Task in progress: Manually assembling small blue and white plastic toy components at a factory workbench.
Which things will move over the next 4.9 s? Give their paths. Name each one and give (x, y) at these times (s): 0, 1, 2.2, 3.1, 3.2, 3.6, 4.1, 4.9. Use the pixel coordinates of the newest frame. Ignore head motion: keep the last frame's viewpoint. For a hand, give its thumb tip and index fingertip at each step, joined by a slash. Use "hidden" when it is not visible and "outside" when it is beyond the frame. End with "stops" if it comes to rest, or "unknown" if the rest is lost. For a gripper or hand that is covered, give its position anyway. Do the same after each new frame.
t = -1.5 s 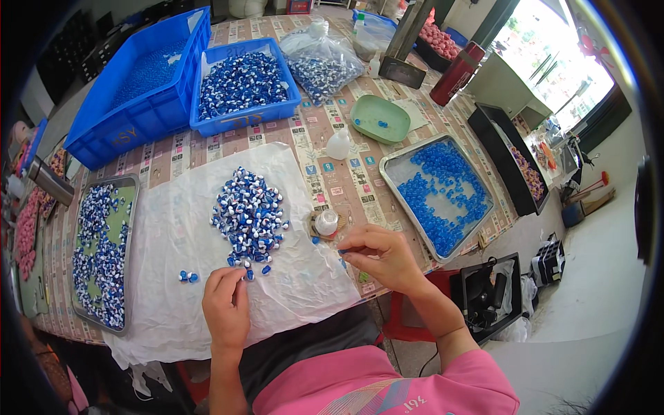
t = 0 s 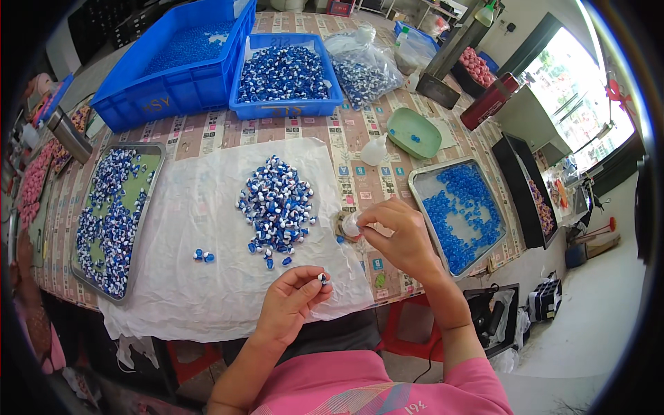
translucent blue plastic cap: (359, 227) (328, 284) (329, 284) (330, 286) (329, 286) (332, 285) (329, 287) (327, 288)
right hand: (366, 230)/(365, 223) (340, 285)/(336, 277) stops

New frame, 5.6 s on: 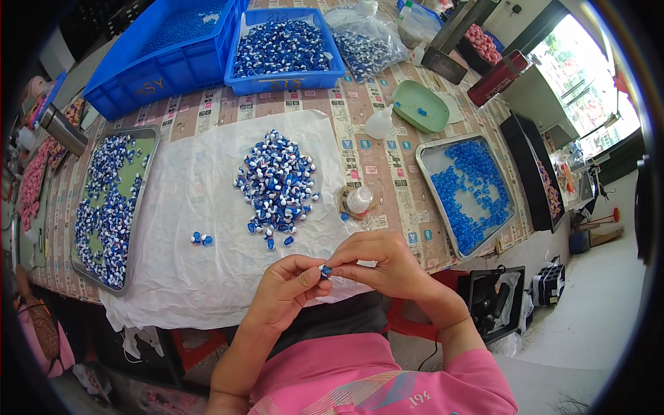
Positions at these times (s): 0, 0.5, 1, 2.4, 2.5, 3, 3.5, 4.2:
blue and white toy body: (324, 272) (312, 282) (247, 257) (199, 219) stops
translucent blue plastic cap: (327, 271) (315, 281) (248, 258) (198, 218) stops
blue and white toy body: hidden hidden hidden (296, 238) (293, 238) (279, 244) (299, 263) (326, 277)
translucent blue plastic cap: hidden hidden hidden (401, 239) (392, 242) (379, 243) (387, 232) (372, 196)
left hand: (312, 270)/(320, 262) (340, 275)/(345, 266) (300, 264)/(300, 255) (288, 253)/(290, 241) (286, 252)/(288, 239) (276, 250)/(278, 239) (301, 271)/(298, 261) (320, 282)/(324, 268)
right hand: (338, 273)/(331, 262) (372, 275)/(368, 266) (458, 225)/(458, 216) (402, 247)/(399, 234) (396, 250)/(393, 236) (384, 252)/(381, 238) (391, 240)/(391, 227) (378, 201)/(376, 189)

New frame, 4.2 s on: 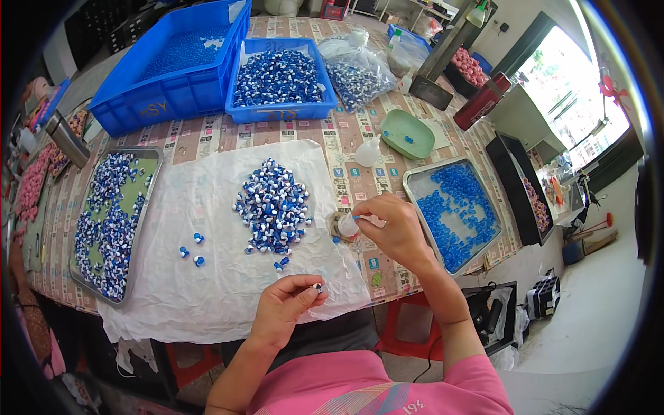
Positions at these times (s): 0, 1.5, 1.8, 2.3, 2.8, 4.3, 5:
blue and white toy body: (319, 287) (317, 291) (307, 298) (245, 279) (200, 259) (196, 252) (196, 252)
translucent blue plastic cap: (356, 218) (321, 290) (311, 298) (249, 279) (201, 261) (196, 254) (196, 254)
translucent blue plastic cap: hidden hidden hidden hidden (469, 210) (360, 251) (350, 219)
left hand: (313, 291)/(316, 280) (308, 289)/(312, 280) (332, 290)/(334, 283) (296, 279)/(294, 268) (239, 273)/(238, 259) (316, 282)/(320, 268) unknown
right hand: (361, 222)/(359, 212) (330, 291)/(325, 287) (356, 290)/(355, 286) (441, 237)/(442, 226) (470, 217)/(471, 210) (365, 258)/(361, 247) (355, 223)/(353, 213)

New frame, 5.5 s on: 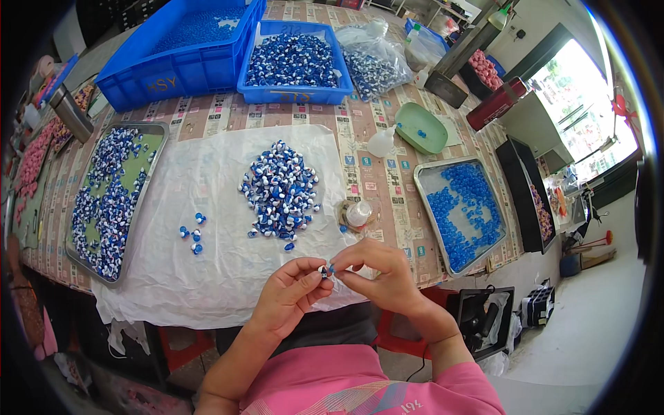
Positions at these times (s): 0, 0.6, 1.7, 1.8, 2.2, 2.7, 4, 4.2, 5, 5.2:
blue and white toy body: (324, 272) (324, 277) (191, 244) (192, 246) (181, 244) stops
translucent blue plastic cap: (331, 269) (329, 277) (193, 247) (192, 248) (182, 242) stops
blue and white toy body: hidden hidden hidden hidden hidden (270, 237) (333, 275) stops
translucent blue plastic cap: hidden hidden (475, 210) (474, 210) (447, 226) (374, 260) (382, 212) (371, 207) (332, 273) (332, 274)
left hand: (314, 274)/(320, 263) (318, 278)/(325, 269) (232, 251)/(234, 238) (233, 252)/(234, 237) (272, 250)/(274, 230) (276, 243)/(278, 229) (327, 276)/(334, 265) (322, 277)/(330, 267) stops
right hand: (344, 273)/(340, 266) (343, 281)/(340, 277) (477, 215)/(478, 208) (476, 216)/(477, 207) (452, 230)/(451, 221) (383, 265)/(379, 254) (385, 217)/(383, 206) (376, 213)/(374, 201) (343, 279)/(340, 270) (341, 280)/(338, 271)

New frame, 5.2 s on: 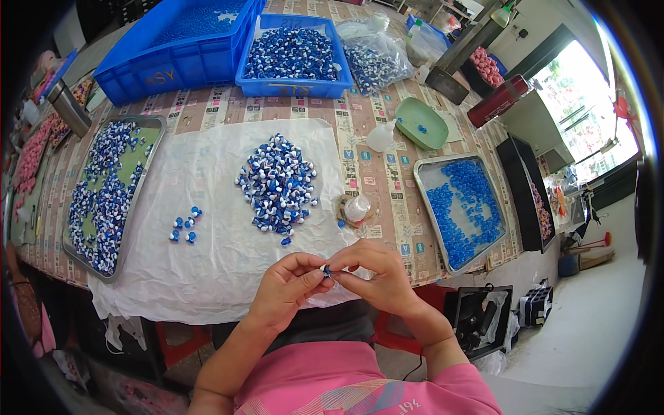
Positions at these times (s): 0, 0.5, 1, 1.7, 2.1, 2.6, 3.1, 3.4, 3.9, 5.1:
blue and white toy body: (325, 271) (326, 277) (311, 288) (190, 237) (182, 232) stops
translucent blue plastic cap: (328, 270) (329, 276) (316, 287) (191, 238) (183, 233) stops
blue and white toy body: (286, 242) (286, 242) (286, 242) (286, 242) (286, 242) (288, 245) (321, 277) (324, 276) stops
translucent blue plastic cap: hidden hidden hidden (471, 211) (466, 205) (412, 247) (393, 252) (388, 253) (383, 263) (381, 206)
left hand: (316, 272)/(322, 261) (315, 276)/(319, 267) (342, 280)/(343, 275) (229, 239)/(230, 227) (265, 254)/(266, 239) (310, 248)/(315, 236) (339, 271)/(340, 263) (336, 271)/(339, 264) (336, 276)/(336, 266) (321, 274)/(325, 262)
right hand: (338, 276)/(334, 266) (338, 281)/(337, 277) (371, 285)/(368, 279) (472, 215)/(472, 210) (466, 213)/(466, 202) (411, 252)/(408, 241) (387, 263)/(384, 247) (383, 262)/(383, 243) (377, 272)/(375, 259) (383, 211)/(383, 201)

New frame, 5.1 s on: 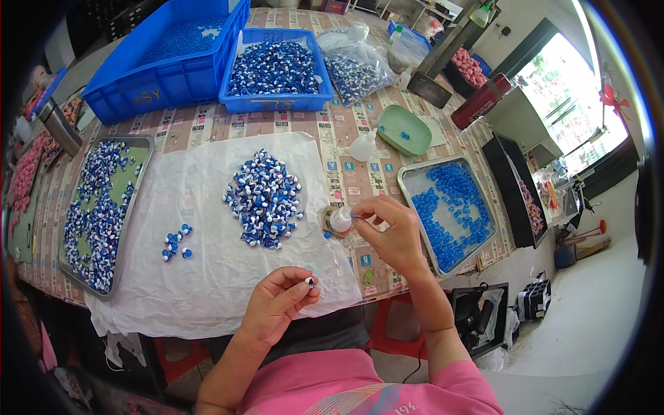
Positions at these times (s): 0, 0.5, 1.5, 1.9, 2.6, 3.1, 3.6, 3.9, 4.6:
blue and white toy body: (310, 282) (307, 279) (313, 284) (314, 288) (270, 279) (191, 251) (177, 244) stops
translucent blue plastic cap: (355, 217) (341, 229) (316, 283) (318, 288) (271, 280) (192, 253) (179, 244) stops
translucent blue plastic cap: hidden hidden hidden hidden hidden hidden (436, 200) (443, 200) (361, 256)
left hand: (302, 285)/(306, 273) (294, 284)/(298, 273) (300, 286)/(306, 276) (304, 290)/(309, 281) (294, 277)/(294, 269) (219, 256)/(223, 243) (265, 267)/(270, 253) (266, 269)/(271, 255) (251, 262)/(255, 249)
right hand: (359, 221)/(358, 211) (343, 235)/(341, 226) (323, 286)/(321, 281) (330, 291)/(325, 290) (390, 265)/(388, 253) (448, 209)/(445, 203) (444, 204)/(438, 198) (447, 207)/(444, 200) (366, 263)/(362, 249)

